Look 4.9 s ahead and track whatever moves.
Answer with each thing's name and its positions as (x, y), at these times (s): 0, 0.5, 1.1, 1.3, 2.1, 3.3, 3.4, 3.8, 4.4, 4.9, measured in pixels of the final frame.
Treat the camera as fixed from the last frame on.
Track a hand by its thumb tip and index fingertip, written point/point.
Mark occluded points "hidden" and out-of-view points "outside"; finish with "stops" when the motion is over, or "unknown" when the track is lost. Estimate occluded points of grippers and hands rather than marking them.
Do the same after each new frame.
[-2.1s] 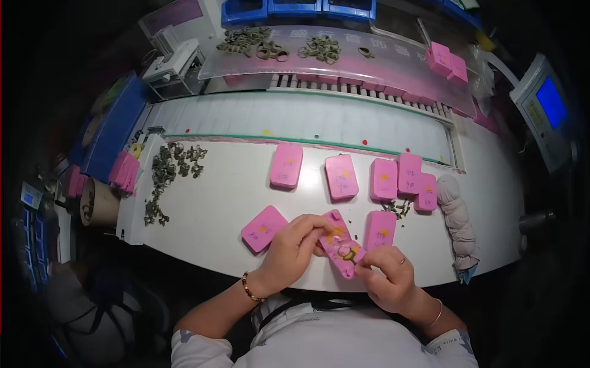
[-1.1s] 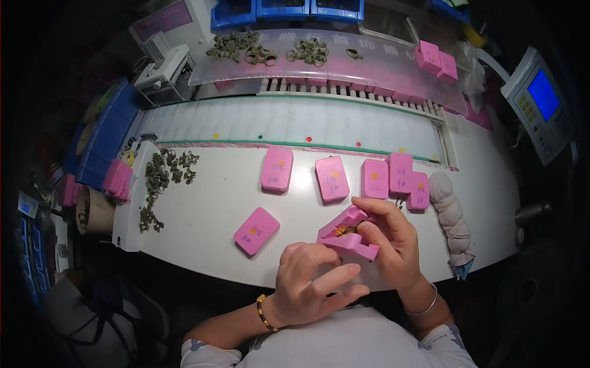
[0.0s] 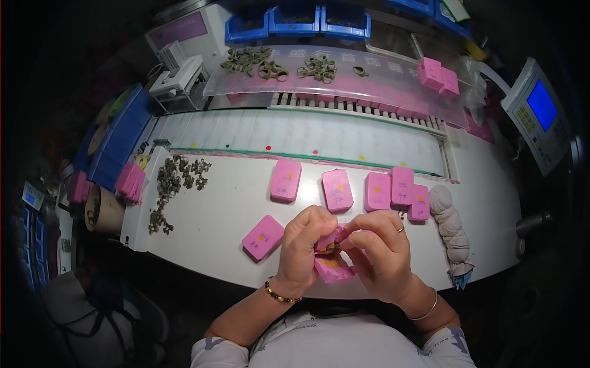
pink rubber mold: (332, 253) (329, 252) (324, 248) (320, 242) (344, 249) (340, 266) (339, 267) (331, 253) (334, 256) (339, 254)
green wax ring: (333, 247) (332, 249) (336, 264) (352, 238) (364, 213) (353, 218) (354, 222) (345, 227) (352, 235) (356, 213)
left hand: (326, 220)/(321, 233) (318, 213)/(323, 214) (313, 208)/(320, 205) (308, 198)/(314, 200) (360, 230)/(358, 205) (350, 231)/(357, 225) (353, 235)/(358, 229) (341, 231)/(343, 222) (343, 238)/(348, 228) (348, 228)/(350, 223)
right hand: (350, 250)/(346, 240) (344, 242)/(345, 232) (341, 248)/(337, 239) (360, 220)/(360, 211) (377, 201)/(371, 204) (364, 247)/(364, 241) (364, 250)/(362, 245) (365, 237)/(368, 229) (359, 241)/(357, 225) (358, 222)/(358, 201)

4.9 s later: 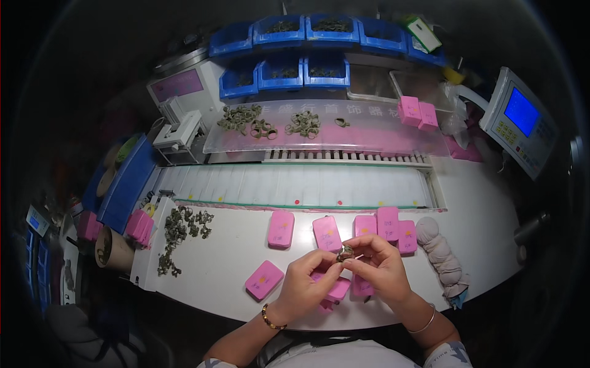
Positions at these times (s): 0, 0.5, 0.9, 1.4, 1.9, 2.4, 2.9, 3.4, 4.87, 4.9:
pink rubber mold: (333, 290) (339, 272) (335, 276) (336, 276) (337, 278) (337, 279) (339, 278) (343, 277) (335, 265) (335, 265)
green wax ring: (345, 253) (390, 173) (357, 128) (351, 121) (337, 115) (351, 109) hidden hidden (345, 126) (345, 126)
green wax ring: (342, 122) (342, 122) (342, 122) (342, 122) (342, 122) (342, 122) (334, 111) (276, 109) hidden hidden
left hand: (339, 267)/(340, 263) (343, 238)/(345, 233) (340, 242)/(342, 241) (342, 242)/(344, 243) (343, 243)/(345, 245) (344, 245)/(347, 247) (345, 247)/(348, 247) (347, 243)/(350, 244) (337, 231)/(342, 235) (336, 230)/(340, 234)
right hand: (347, 261)/(346, 243) (392, 172)/(395, 164) (359, 128)/(364, 128) (352, 118)/(356, 117) (339, 113)/(339, 111) (346, 97)/(346, 103) (333, 125)/(337, 113) (281, 120)/(285, 108) (360, 121)/(358, 112) (362, 121)/(359, 112)

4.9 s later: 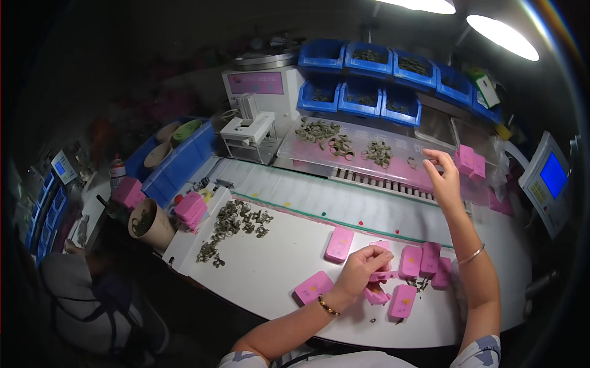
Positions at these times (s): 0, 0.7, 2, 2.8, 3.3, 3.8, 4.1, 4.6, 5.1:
pink rubber mold: (379, 285) (403, 275) (389, 287) (369, 285) (380, 304) (397, 308) (393, 309) (386, 313) (385, 307)
white cloth powder bag: hidden (471, 290) (437, 289) (469, 285) (467, 290) stops
left hand: (387, 254)/(389, 258) (391, 245)/(414, 257) (388, 242)/(407, 253) (357, 244)/(384, 263) (370, 267)/(387, 280) (388, 311)/(392, 294) (385, 306)/(387, 294) (379, 303)/(382, 295) (379, 305)/(383, 293)
right hand: (426, 162)/(425, 152) (408, 294)/(406, 273) (420, 294)/(411, 274) (462, 282)/(457, 259) (389, 288)/(389, 278) (409, 298)/(408, 286) (395, 311)/(403, 292) (389, 318)/(393, 302) (397, 316)/(399, 297)

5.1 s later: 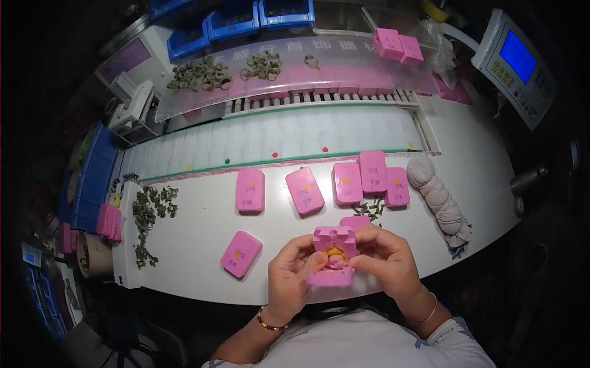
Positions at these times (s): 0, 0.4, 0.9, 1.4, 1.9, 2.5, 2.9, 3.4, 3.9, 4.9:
pink rubber mold: (333, 257) (338, 253) (331, 262) (379, 288) (380, 225) (330, 239) (199, 142) (181, 140) (189, 138) (210, 139)
left hand: (322, 257)/(324, 237) (317, 251)/(322, 230) (331, 264)/(323, 240) (333, 303)/(324, 258) (328, 238)/(312, 223) (324, 237)/(309, 219) (218, 151)/(203, 145) (196, 142)/(181, 143) (185, 134)/(186, 139) (205, 131)/(211, 132)
right hand: (353, 264)/(348, 238) (341, 260)/(343, 223) (343, 264)/(346, 233) (355, 290)/(347, 260) (382, 222)/(386, 169) (335, 247)/(335, 195) (379, 206)/(387, 163) (382, 200)/(384, 148) (377, 195)/(376, 151) (375, 197)/(376, 152)

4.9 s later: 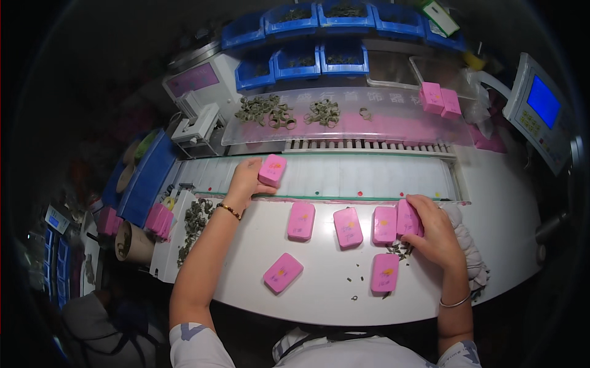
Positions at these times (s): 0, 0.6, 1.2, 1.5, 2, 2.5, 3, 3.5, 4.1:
pink rubber mold: (272, 170) (249, 160) (210, 171) stops
pink rubber mold: (348, 227) (348, 227) (348, 227) (348, 227) (353, 242) (365, 282) (360, 268) (349, 286) (349, 283)
green wax ring: hidden hidden hidden hidden hidden hidden (349, 264) (346, 276) hidden
left hand: (265, 161)/(269, 162) (255, 170)/(246, 159) (322, 236)/(318, 209) (339, 262)/(330, 224) (357, 255)/(352, 225) (361, 298)/(370, 253) (349, 271)/(350, 235) (344, 254)/(339, 265) (347, 249)/(348, 259)
right hand: (406, 239)/(412, 199) (406, 239)/(414, 193) (406, 239)/(412, 198) (397, 242)/(402, 199) (380, 269)/(387, 235) (360, 298)/(367, 263) (376, 283)/(390, 253) (361, 278)/(361, 264) (353, 281)/(359, 258)

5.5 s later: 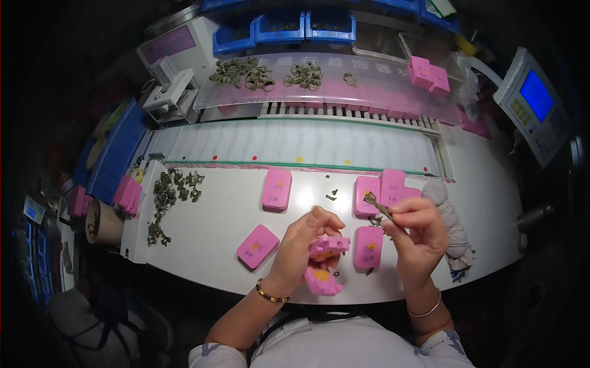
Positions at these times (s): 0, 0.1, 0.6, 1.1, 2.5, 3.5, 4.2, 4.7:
pink rubber mold: (325, 263) (333, 279) (338, 276) (334, 255) (322, 245) (331, 239) (325, 240) (347, 246)
white cloth powder bag: (452, 228) (452, 228) (452, 228) (452, 228) (452, 228) (400, 250) (437, 229) (455, 227)
green wax ring: (372, 199) (371, 214) (356, 232) (353, 237) (381, 80) stops
left hand: (320, 211)/(336, 227) (343, 230)/(356, 230) (354, 247)/(358, 242) (338, 240)/(347, 229) (319, 209)/(320, 216) (316, 198)/(326, 192) (308, 195)/(320, 200) (326, 210)/(343, 219)
right hand: (383, 222)/(397, 217) (378, 234)/(389, 235) (363, 261)/(366, 255) (361, 242)/(363, 232) (425, 122)/(433, 108) (386, 267)/(377, 251) (425, 238)/(415, 220) (370, 260)/(373, 224)

